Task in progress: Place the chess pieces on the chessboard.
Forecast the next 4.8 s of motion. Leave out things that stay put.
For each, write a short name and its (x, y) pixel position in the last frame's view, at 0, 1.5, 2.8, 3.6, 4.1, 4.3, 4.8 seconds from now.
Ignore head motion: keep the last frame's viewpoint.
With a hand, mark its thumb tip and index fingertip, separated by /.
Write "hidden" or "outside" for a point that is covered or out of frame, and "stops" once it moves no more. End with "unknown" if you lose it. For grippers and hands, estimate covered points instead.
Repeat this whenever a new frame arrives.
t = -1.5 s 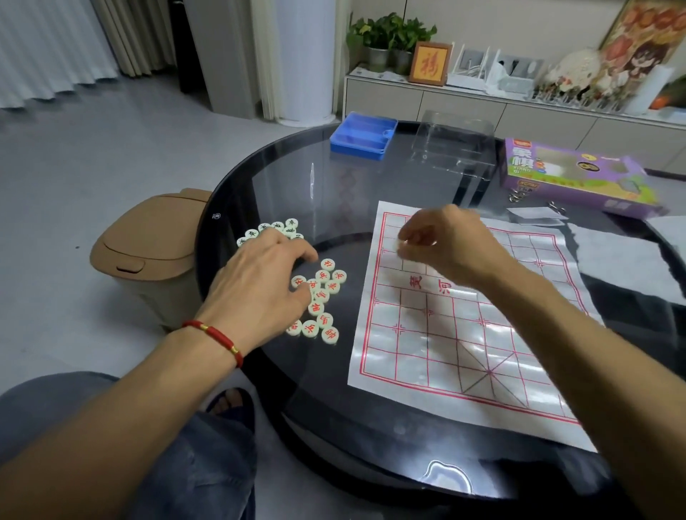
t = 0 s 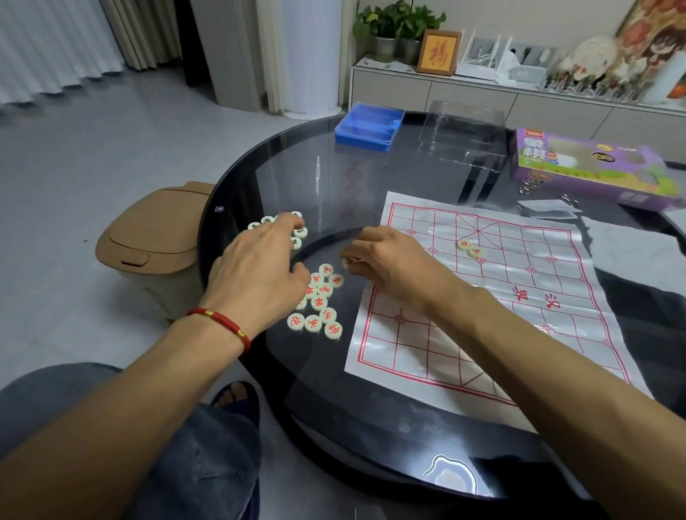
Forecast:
round red-marked chess piece: (348, 263) (493, 249) stops
round red-marked chess piece: hidden (334, 272) (437, 239) stops
left hand: (302, 257)/(300, 212) (298, 255)/(309, 235) (297, 274)/(309, 255) (321, 271)/(325, 252) (321, 272)/(329, 252) (320, 274)/(329, 252) (324, 274)/(343, 256)
right hand: (349, 264)/(345, 256) (331, 279)/(318, 256) (326, 291)/(312, 276) (340, 261)/(346, 261) (333, 264)/(339, 257) (334, 266)/(339, 257) (508, 229)/(514, 230)

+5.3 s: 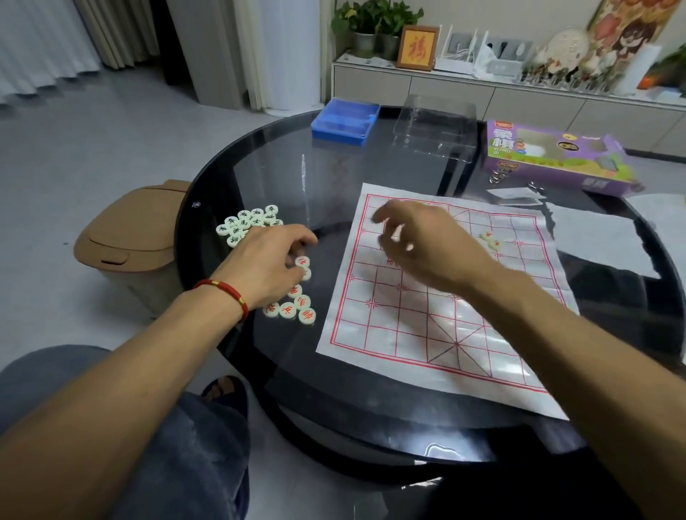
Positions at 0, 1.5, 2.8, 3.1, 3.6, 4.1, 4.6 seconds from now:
round red-marked chess piece: (302, 262) (435, 218) stops
round red-marked chess piece: hidden (293, 290) (312, 272) (447, 227) (450, 237) (453, 247) (453, 247)
round red-marked chess piece: hidden (302, 302) (334, 273) (365, 268) (417, 260) (467, 252) (467, 252)
round red-marked chess piece: (307, 316) (307, 316) (294, 285) (310, 274) (310, 274) (308, 277) (313, 274)
round red-marked chess piece: (287, 310) (287, 310) (279, 288) (292, 277) (296, 276) stops
left hand: (300, 264)/(316, 235) (280, 251)/(297, 231) (296, 301)/(304, 272) (307, 286)/(315, 263) (310, 285)/(320, 259) (299, 275)/(311, 259) (300, 265)/(303, 261)
right hand: (384, 235)/(373, 221) (438, 208)/(436, 203) (308, 273)/(312, 261) (441, 231)/(445, 222) (403, 254)/(397, 246) (304, 288)/(299, 256) (300, 277)/(303, 259)

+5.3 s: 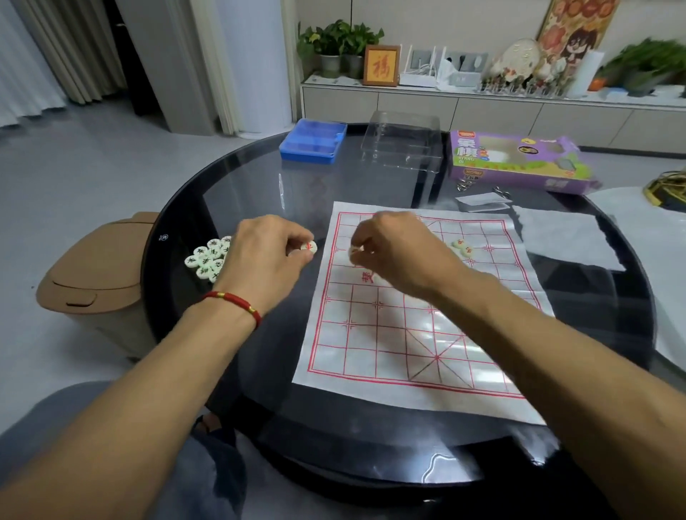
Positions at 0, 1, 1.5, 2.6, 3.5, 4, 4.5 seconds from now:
left hand: (311, 243)/(312, 234) (374, 214)/(384, 206) (198, 243)/(214, 234) (232, 285)/(249, 273) (190, 287)/(196, 259) (195, 278)/(201, 253) (211, 274)/(222, 252)
right hand: (350, 250)/(351, 245) (476, 215)/(470, 227) (289, 276)/(285, 273) (267, 286)/(268, 279) (227, 276)/(235, 262) (228, 279)/(237, 273) (261, 304)/(251, 286)

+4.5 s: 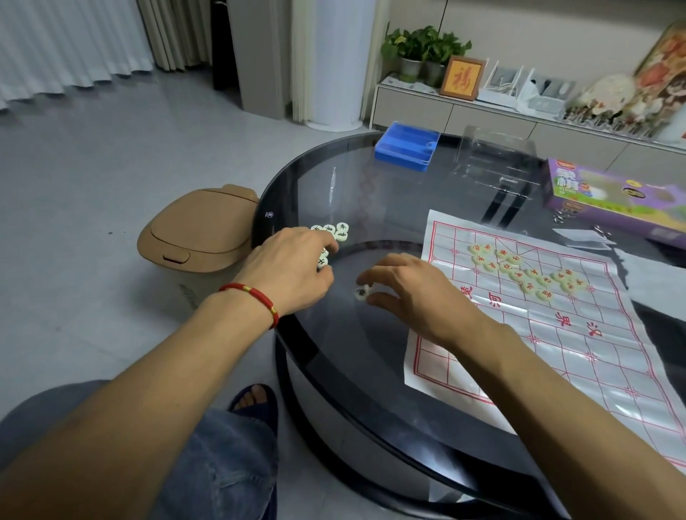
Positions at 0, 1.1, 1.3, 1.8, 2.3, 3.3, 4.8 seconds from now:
round black-marked chess piece: (363, 292) (494, 341) (521, 351) stops
left hand: (328, 261)/(337, 242) (359, 249)/(376, 241) (304, 240)/(322, 232) (287, 251)/(301, 239) (346, 266)/(356, 256) (328, 287)/(344, 290) (364, 314)/(384, 283)
right hand: (365, 298)/(355, 278) (518, 328)/(503, 318) (394, 301)/(382, 285) (344, 288)/(327, 269) (365, 300)/(352, 284) (465, 324)/(450, 304) (506, 312)/(496, 294)

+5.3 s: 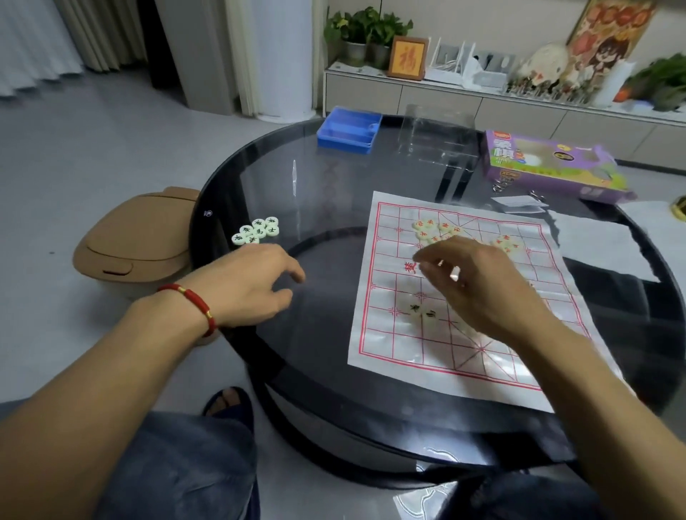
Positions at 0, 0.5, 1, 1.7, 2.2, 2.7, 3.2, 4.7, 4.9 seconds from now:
round black-marked chess piece: (459, 286) (473, 299) stops
round black-marked chess piece: hidden hidden (295, 272) (422, 269) (534, 314) (501, 306) (466, 297) stops
round black-marked chess piece: hidden hidden hidden (375, 260) (452, 286) (442, 294) stops
round black-marked chess piece: hidden hidden hidden hidden hidden hidden hidden (303, 261) (395, 279)
round black-marked chess piece: hidden hidden hidden hidden hidden hidden hidden (392, 277) (508, 331)
left hand: (288, 288)/(304, 274) (218, 267)/(241, 227) (255, 235)/(247, 221) (373, 257)/(374, 249) (436, 289)/(441, 276) (400, 262)/(420, 257) (257, 235)/(261, 216) (301, 254)/(300, 256) (389, 274)/(391, 268)
right hand: (423, 267)/(412, 257) (255, 264)/(246, 234) (290, 276)/(284, 255) (425, 275)/(415, 258) (542, 322)/(534, 307) (510, 301)/(492, 294) (289, 241)/(276, 227) (381, 282)/(376, 269) (490, 342)/(482, 330)

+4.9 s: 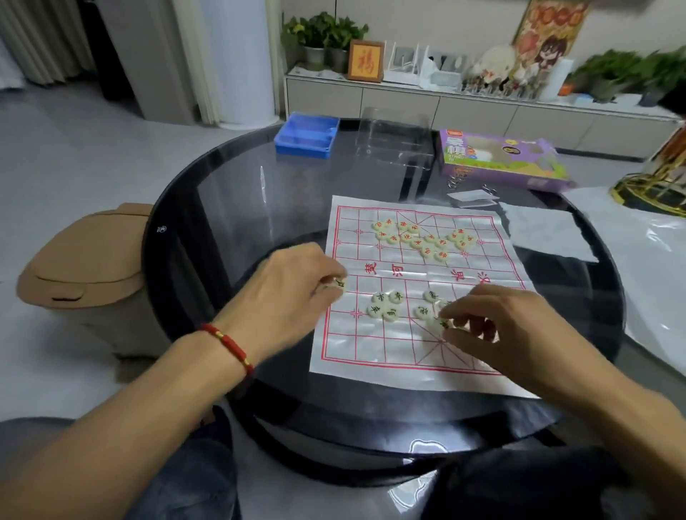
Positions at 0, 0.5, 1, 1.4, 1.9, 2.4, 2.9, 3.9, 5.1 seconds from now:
paper chessboard with red grid: (428, 273) (428, 273) (397, 263) (367, 260) (368, 259) (371, 253) stops
round black-marked chess piece: (442, 302) (442, 302) (442, 302) (442, 302) (442, 302) (442, 302) hidden hidden (373, 324)
round black-marked chess piece: (489, 313) (489, 313) (489, 313) (489, 313) (489, 313) (489, 313) (476, 298) (508, 323) hidden
round black-marked chess piece: (337, 283) (396, 309) stops
round black-marked chess piece: (445, 324) (426, 313) stops
left hand: (343, 277)/(346, 271) (411, 308)/(418, 293) (309, 258)/(321, 243) (306, 245)/(308, 224) (311, 246)/(310, 225) (358, 258)/(367, 234) (403, 282)/(415, 264) (442, 335)/(442, 318) (358, 260)/(367, 248)
right hand: (444, 334)/(436, 323) (494, 316)/(480, 301) (455, 274)/(445, 261) (458, 213)/(459, 207) (451, 204)/(456, 203) (454, 294)/(445, 280) (455, 315)/(478, 305) (491, 352)/(477, 338) (363, 335)/(374, 318)

